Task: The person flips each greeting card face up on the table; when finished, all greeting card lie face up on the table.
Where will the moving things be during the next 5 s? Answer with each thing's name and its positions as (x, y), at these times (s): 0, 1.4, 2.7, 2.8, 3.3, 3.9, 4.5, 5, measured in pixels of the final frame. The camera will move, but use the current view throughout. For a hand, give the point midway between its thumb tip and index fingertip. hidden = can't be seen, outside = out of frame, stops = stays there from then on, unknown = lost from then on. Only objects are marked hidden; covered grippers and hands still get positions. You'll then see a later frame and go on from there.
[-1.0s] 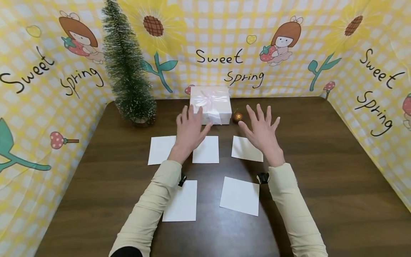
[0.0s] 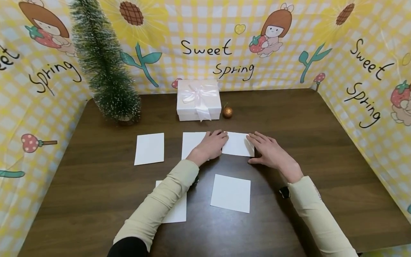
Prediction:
purple greeting card: (238, 144) (241, 137) (232, 136) stops
left hand: (218, 142) (220, 140) (211, 144) (211, 143) (211, 138) (214, 153) (206, 180) (206, 182)
right hand: (241, 148) (245, 131) (238, 142) (238, 142) (238, 140) (225, 154) (223, 192) (230, 199)

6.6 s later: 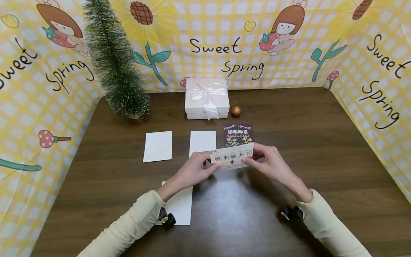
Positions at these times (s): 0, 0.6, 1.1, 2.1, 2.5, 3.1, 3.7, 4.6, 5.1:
cream greeting card: (232, 157) (239, 150) (243, 162) (243, 166) stops
cream greeting card: (203, 143) (203, 143) (203, 143) (203, 143) (203, 143) (201, 146) (201, 144) (202, 134) (203, 134)
left hand: (216, 162) (216, 160) (221, 168) (216, 162) (190, 137) (184, 139) (183, 141) (187, 138) (191, 137)
right hand: (235, 156) (247, 157) (250, 167) (244, 162) (213, 144) (201, 147) (201, 154) (202, 130) (204, 131)

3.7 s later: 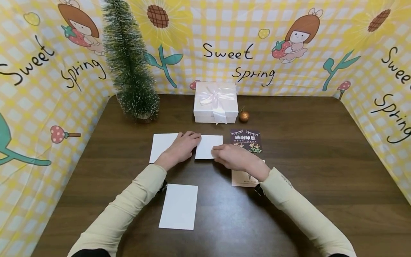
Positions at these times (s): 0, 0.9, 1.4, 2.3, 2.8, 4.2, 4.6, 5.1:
cream greeting card: (209, 147) (211, 138) (211, 139) (212, 135) (212, 132) (202, 146) (185, 155) (185, 155)
left hand: (191, 144) (195, 141) (199, 140) (198, 135) (197, 131) (188, 151) (178, 158) (157, 188)
right hand: (209, 157) (211, 133) (212, 135) (216, 133) (216, 131) (214, 150) (192, 161) (174, 209)

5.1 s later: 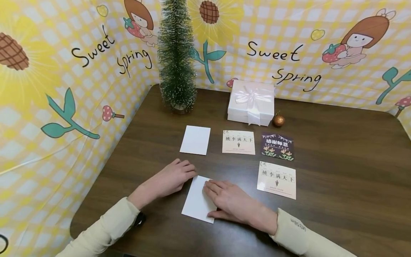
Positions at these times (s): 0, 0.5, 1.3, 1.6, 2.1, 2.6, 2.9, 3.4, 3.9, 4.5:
pale blue calligraphy greeting card: (201, 199) (203, 199) (205, 174) (216, 160) (226, 156) (232, 145) (235, 143) (237, 136) (233, 161) (234, 171)
left hand: (186, 176) (185, 180) (193, 178) (203, 162) (212, 157) (215, 150) (217, 143) (216, 144) (211, 170) (209, 176)
right hand: (200, 199) (197, 207) (214, 176) (220, 154) (227, 152) (237, 142) (240, 142) (245, 142) (242, 165) (243, 179)

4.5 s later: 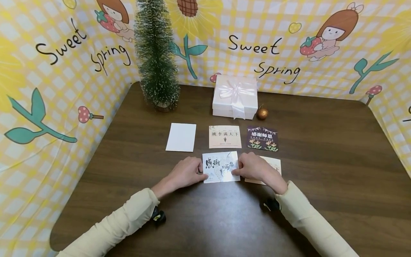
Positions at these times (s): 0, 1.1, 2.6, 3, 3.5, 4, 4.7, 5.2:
purple greeting card: (181, 137) (181, 137) (176, 129) (182, 125) (189, 124) (191, 127) (195, 121) (189, 121)
left hand: (197, 174) (170, 130) (169, 133) (170, 131) (177, 132) (178, 129) (180, 125) (174, 127)
right hand: (230, 174) (200, 138) (184, 130) (185, 121) (192, 122) (196, 122) (203, 120) (199, 128)

